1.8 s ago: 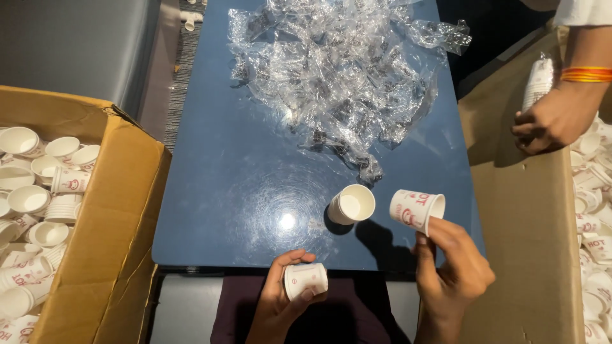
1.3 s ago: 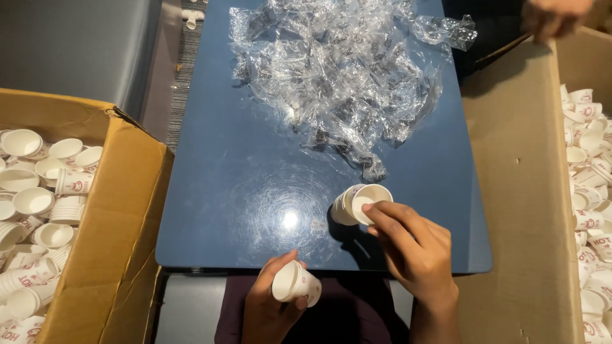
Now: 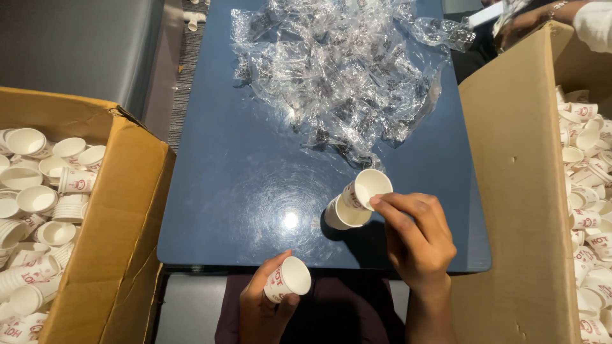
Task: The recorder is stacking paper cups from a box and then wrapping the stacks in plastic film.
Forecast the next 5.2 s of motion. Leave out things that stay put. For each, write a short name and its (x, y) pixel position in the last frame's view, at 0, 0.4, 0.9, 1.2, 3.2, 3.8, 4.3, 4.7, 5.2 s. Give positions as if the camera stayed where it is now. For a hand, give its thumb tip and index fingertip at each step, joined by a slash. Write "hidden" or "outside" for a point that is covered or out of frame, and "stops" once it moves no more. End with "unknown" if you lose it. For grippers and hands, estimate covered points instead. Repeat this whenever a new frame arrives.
white paper cup with red print: (367, 190) (363, 202) (358, 206) hidden hidden hidden hidden hidden hidden
white paper cup with red print: (288, 279) (288, 280) (288, 281) (311, 275) (356, 206) stops
right hand: (390, 207)/(384, 198) (374, 223)/(366, 210) (366, 235)/(369, 221) (324, 302)/(321, 286) (427, 247)/(429, 231) (412, 236)/(408, 224) (420, 234)/(418, 220) (424, 244)/(420, 237) (329, 287)/(306, 278)

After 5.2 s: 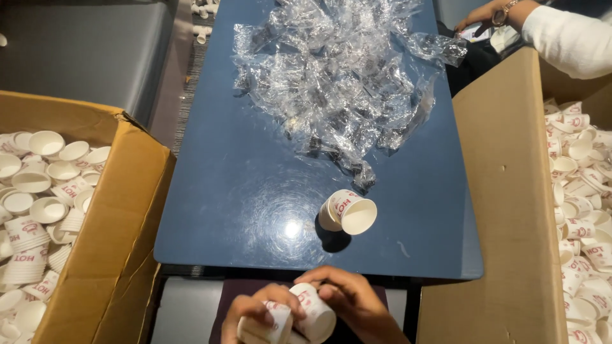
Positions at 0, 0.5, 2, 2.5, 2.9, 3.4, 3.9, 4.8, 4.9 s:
few nested paper cups: (313, 312) (400, 234) (356, 209) hidden hidden hidden hidden hidden hidden
white paper cup with red print: hidden hidden (286, 284) (303, 289) (376, 197) hidden hidden hidden hidden
white paper cup with red print: (266, 323) (284, 287) (254, 290) (271, 290) (271, 288) (287, 283) (347, 199) hidden hidden
short stack of paper cups: hidden (299, 329) (288, 323) (302, 327) (295, 321) (306, 327) (295, 287) (280, 302) (277, 302)
left hand: (290, 334)/(286, 318) (283, 297)/(281, 268) (276, 300)/(254, 270) (289, 301)/(271, 269) (280, 296)/(271, 268) (277, 297)/(294, 265) (306, 308)/(290, 269) (280, 308)/(291, 280) (279, 308)/(290, 279)
right hand: (325, 290)/(304, 282) (415, 254)/(431, 250) (353, 226)/(348, 208) (329, 302)/(326, 284) (386, 223)/(376, 209) (308, 308)/(306, 294) (360, 248)/(358, 233) (386, 204)/(379, 197) (385, 207)/(383, 201)

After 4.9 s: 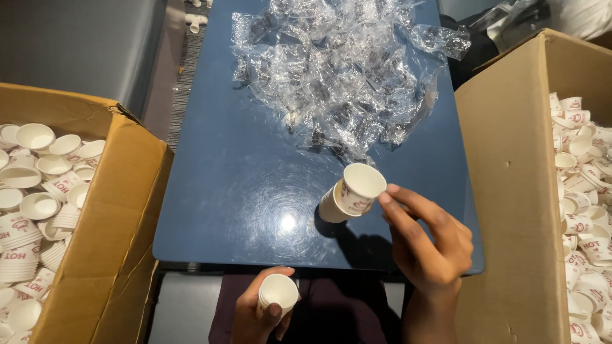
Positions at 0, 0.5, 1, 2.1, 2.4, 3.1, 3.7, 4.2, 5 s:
tall stack of paper cups: (338, 204) (338, 204) (338, 204) (325, 218) (276, 198) (276, 232) (390, 252) (403, 251) (366, 268)
short stack of paper cups: (277, 296) (293, 301) (296, 305) hidden hidden hidden hidden hidden hidden
white paper cup with red print: (361, 188) (351, 197) hidden hidden hidden hidden hidden hidden hidden
clear printed plastic sleeve: hidden hidden hidden (343, 160) (343, 160) (343, 160) (307, 170) (306, 170) (303, 174)
left hand: (279, 303)/(290, 274) (297, 312)/(303, 277) (304, 318)/(304, 281) (322, 243)/(303, 197) (255, 192)/(284, 185) (255, 221)/(290, 217) (284, 146)/(283, 124) (294, 239)/(309, 217) (306, 216)/(307, 216)
right hand: (387, 201)/(385, 194) (361, 243)/(380, 226) (312, 320)/(310, 309) (369, 209)/(355, 208) (305, 281)/(296, 234) (315, 288)/(303, 240) (420, 284)/(389, 232) (448, 305)/(404, 234) (386, 288)/(357, 252)

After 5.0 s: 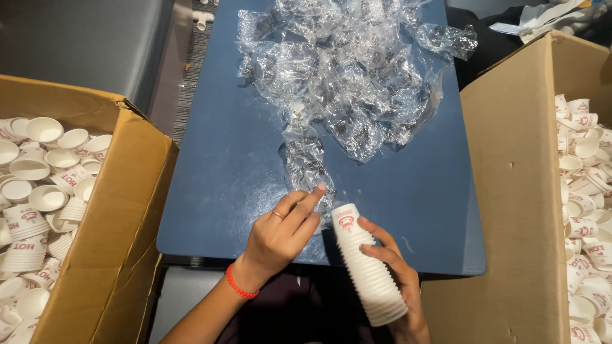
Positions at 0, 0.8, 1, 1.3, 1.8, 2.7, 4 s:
tall stack of paper cups: (368, 265) (338, 256) (336, 255) (339, 262) (333, 258) (335, 253) (331, 208)
clear printed plastic sleeve: (307, 170) (313, 189) (321, 198) (315, 201) (305, 207) (322, 239) (340, 206)
left hand: (309, 212)/(310, 212) (337, 251)/(349, 236) (342, 270)/(353, 254) (337, 272)/(352, 260) (344, 276)/(352, 268) (366, 318)/(378, 314) (334, 233)/(327, 217)
right hand: (387, 285)/(359, 250) (328, 276)/(342, 260) (330, 280)/(353, 273) (326, 278)/(361, 244) (327, 277)/(356, 237) (352, 266)/(371, 247) (358, 235)/(369, 218)

